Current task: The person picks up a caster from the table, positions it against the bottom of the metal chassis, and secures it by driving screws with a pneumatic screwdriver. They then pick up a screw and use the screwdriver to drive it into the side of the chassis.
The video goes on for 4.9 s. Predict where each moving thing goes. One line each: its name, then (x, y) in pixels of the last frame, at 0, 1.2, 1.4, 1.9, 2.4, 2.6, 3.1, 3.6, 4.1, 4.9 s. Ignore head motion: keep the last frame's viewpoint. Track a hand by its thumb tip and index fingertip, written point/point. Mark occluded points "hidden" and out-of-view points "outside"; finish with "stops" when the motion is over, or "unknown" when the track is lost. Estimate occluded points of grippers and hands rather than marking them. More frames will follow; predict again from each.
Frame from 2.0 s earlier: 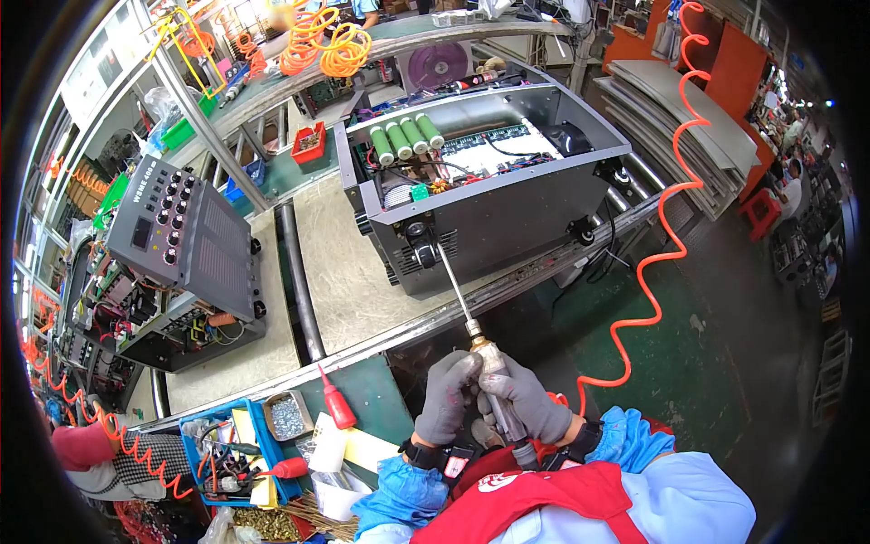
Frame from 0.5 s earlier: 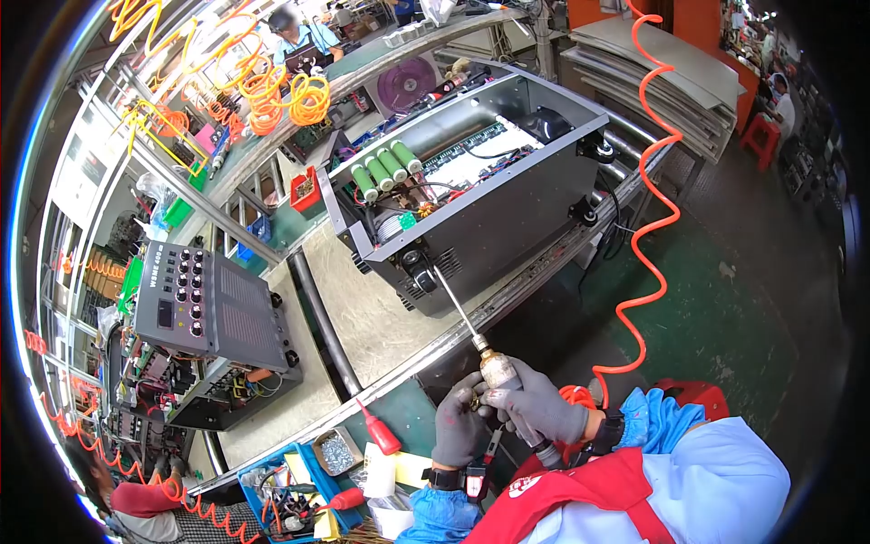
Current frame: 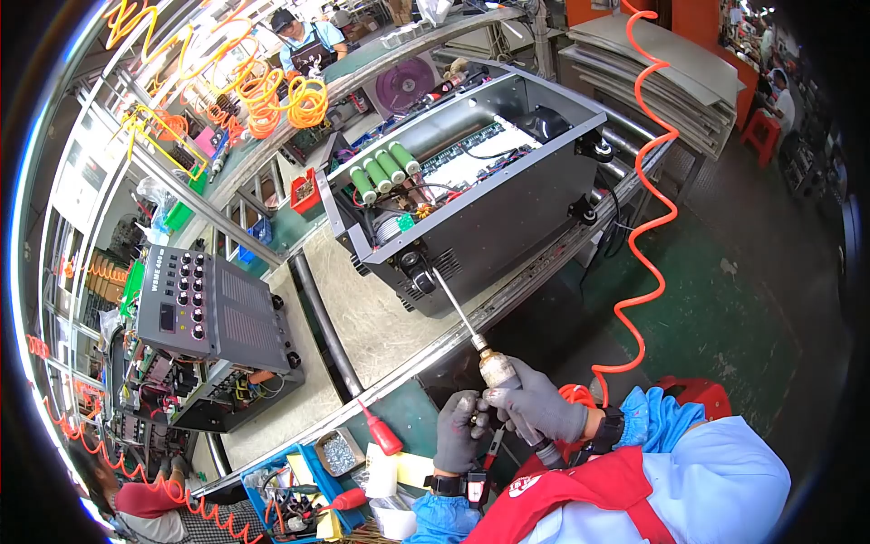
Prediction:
pneumatic screwdriver: (496, 369) (574, 439) (586, 441) (599, 450) (595, 471) (590, 478) (576, 485) (577, 450) (586, 417) (520, 371)
black swivel caster: hidden hidden hidden outside outside outside outside (436, 474) (485, 382) (449, 320)
small brass screw: hidden (437, 387) (441, 403) (468, 447) (477, 479) (470, 495) (463, 510) (445, 439) (473, 363) (448, 300)
left hand: (469, 398)/(480, 398) (414, 397)/(433, 395) (417, 417)/(438, 415) (453, 464)/(462, 461) (462, 499)/(472, 490) (465, 520)/(465, 506) outside (440, 477)/(451, 479) (481, 375)/(488, 392) (446, 315)/(451, 327)
right hand: (489, 396)/(491, 369) (586, 471)/(569, 419) (600, 473)/(579, 423) (619, 474)/(590, 436) (621, 476)/(593, 467) (614, 485)/(586, 474) (600, 494)/(571, 483) (596, 471)/(569, 445) (598, 441)/(581, 411) (523, 390)/(518, 368)

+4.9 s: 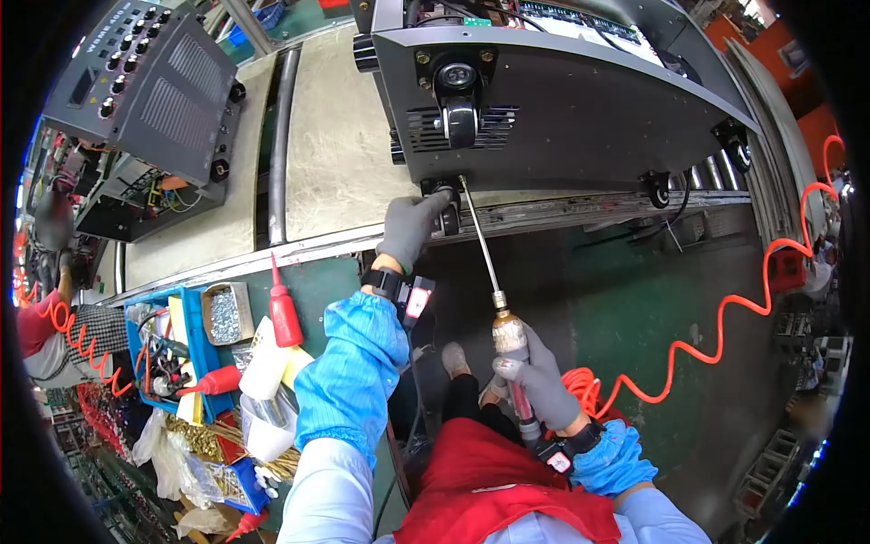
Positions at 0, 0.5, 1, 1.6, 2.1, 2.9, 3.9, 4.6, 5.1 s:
pneumatic screwdriver: (508, 333) (491, 321) (481, 322) (507, 391) (511, 411) (505, 418) (467, 324) (449, 326) (460, 363)
black swivel caster: (444, 205) (448, 189) stops
small brass screw: hidden hidden hidden (431, 238) (437, 253) (421, 257) (433, 177) (433, 170) (433, 169)
left hand: (444, 196)/(440, 216) (449, 177)/(440, 195) (449, 178)/(439, 194) (415, 228)/(427, 231) (419, 252)/(433, 236) (406, 263)/(422, 253) (469, 318)/(465, 319) (448, 322)/(448, 316) (401, 302)/(415, 287)
right hand: (503, 366)/(504, 324) (481, 353)/(484, 324) (459, 347)/(482, 312) (492, 428)/(506, 376) (497, 447)/(512, 395) (514, 453)/(494, 419) (451, 352)/(466, 315) (429, 349)/(447, 312) (444, 400)/(462, 351)

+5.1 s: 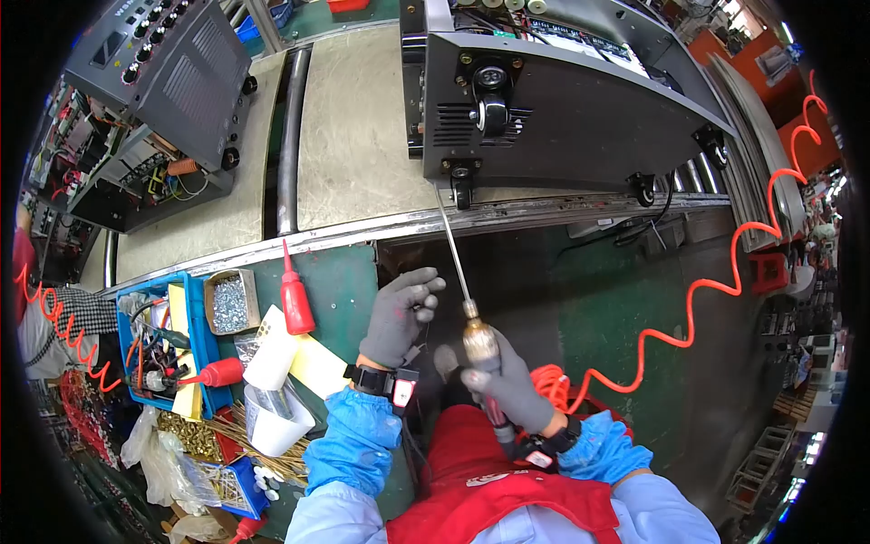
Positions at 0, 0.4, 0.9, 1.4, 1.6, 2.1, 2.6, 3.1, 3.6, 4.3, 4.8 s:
pneumatic screwdriver: (478, 340) (524, 404) (522, 420) (522, 420) (521, 423) (511, 334) (502, 308) (497, 304) stops
small brass screw: hidden hidden (443, 281) (445, 289) (441, 284) (494, 186) (481, 193) stops
left hand: (423, 282)/(433, 271) (413, 264)/(431, 273) (433, 284)/(438, 270) (433, 285)/(436, 272) (428, 285)/(434, 271) (484, 292)/(491, 298) (510, 304)/(510, 312) (506, 298)/(505, 307) (501, 294)/(501, 304) stops
right hand: (467, 374)/(478, 330) (516, 440)/(519, 394) (518, 460)/(521, 407) (517, 460)/(525, 406) (522, 461)/(517, 412) (498, 365)/(507, 325) (488, 332)/(501, 298) (483, 329)/(496, 297) (482, 324)/(492, 294) stops

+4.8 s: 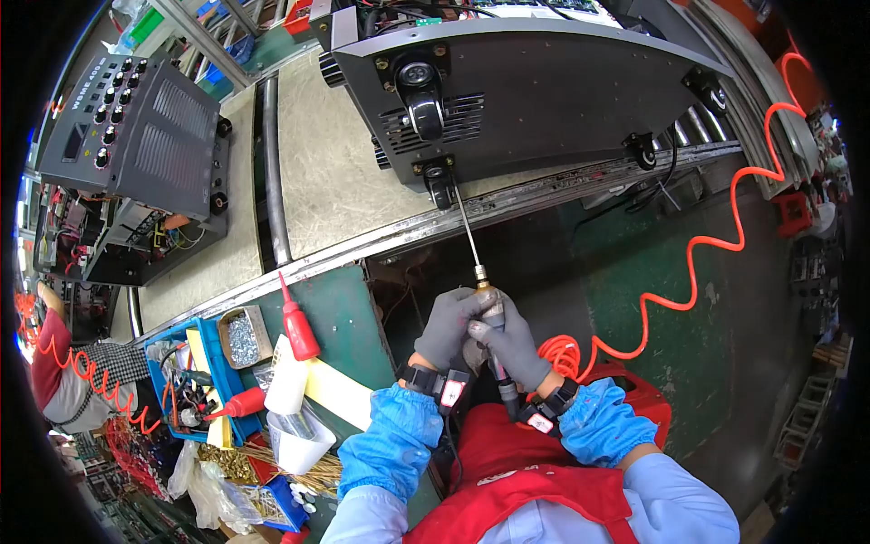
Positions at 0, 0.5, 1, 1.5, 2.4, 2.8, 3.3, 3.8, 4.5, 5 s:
pneumatic screwdriver: (489, 302) (519, 386) (524, 415) (520, 408) (460, 314) (450, 314) (448, 312) (446, 311) (452, 315) (454, 312)
small brass screw: hidden hidden (426, 278) (420, 277) (417, 180) stops
left hand: (487, 294)/(495, 299) (420, 276)/(431, 273) (417, 283)/(425, 268) (408, 276)/(420, 264) (458, 311)/(468, 318) (447, 313)/(455, 318) (444, 310)/(449, 316) (441, 307)/(448, 313) (447, 315)/(454, 319) (449, 311)/(457, 316)
right hand: (473, 327)/(487, 293) (510, 421)/(521, 369) (515, 451)/(526, 396) (517, 441)/(518, 397) (450, 339)/(462, 303) (439, 339)/(455, 306) (437, 335)/(453, 302) (435, 332)/(451, 297) (437, 345)/(458, 306) (440, 341)/(458, 303)

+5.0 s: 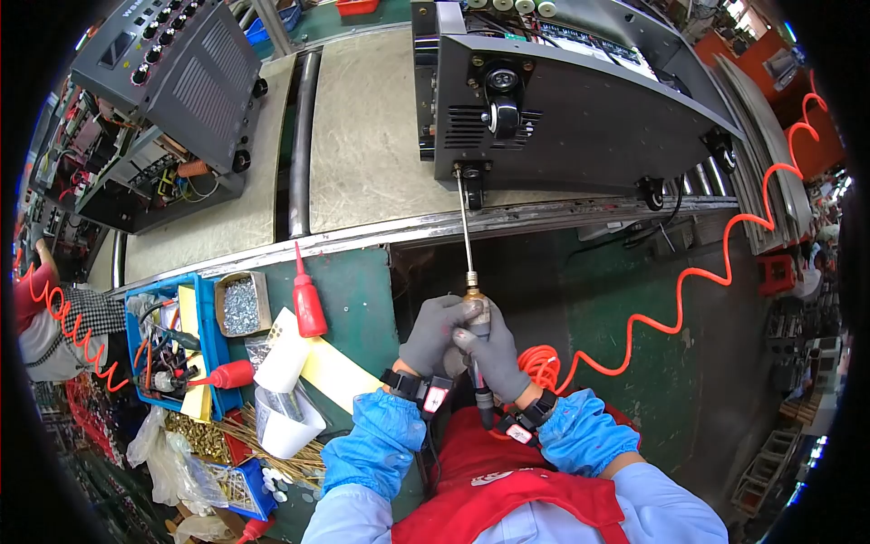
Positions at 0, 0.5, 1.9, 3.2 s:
pneumatic screwdriver: (476, 307) (476, 304) (470, 301) (500, 304)
left hand: (474, 305)/(478, 312) (478, 305)/(474, 313) (472, 298)/(473, 305) (502, 299)/(502, 309)
right hand: (459, 334)/(477, 301) (464, 334)/(469, 304) (458, 325)/(468, 297) (482, 328)/(499, 296)

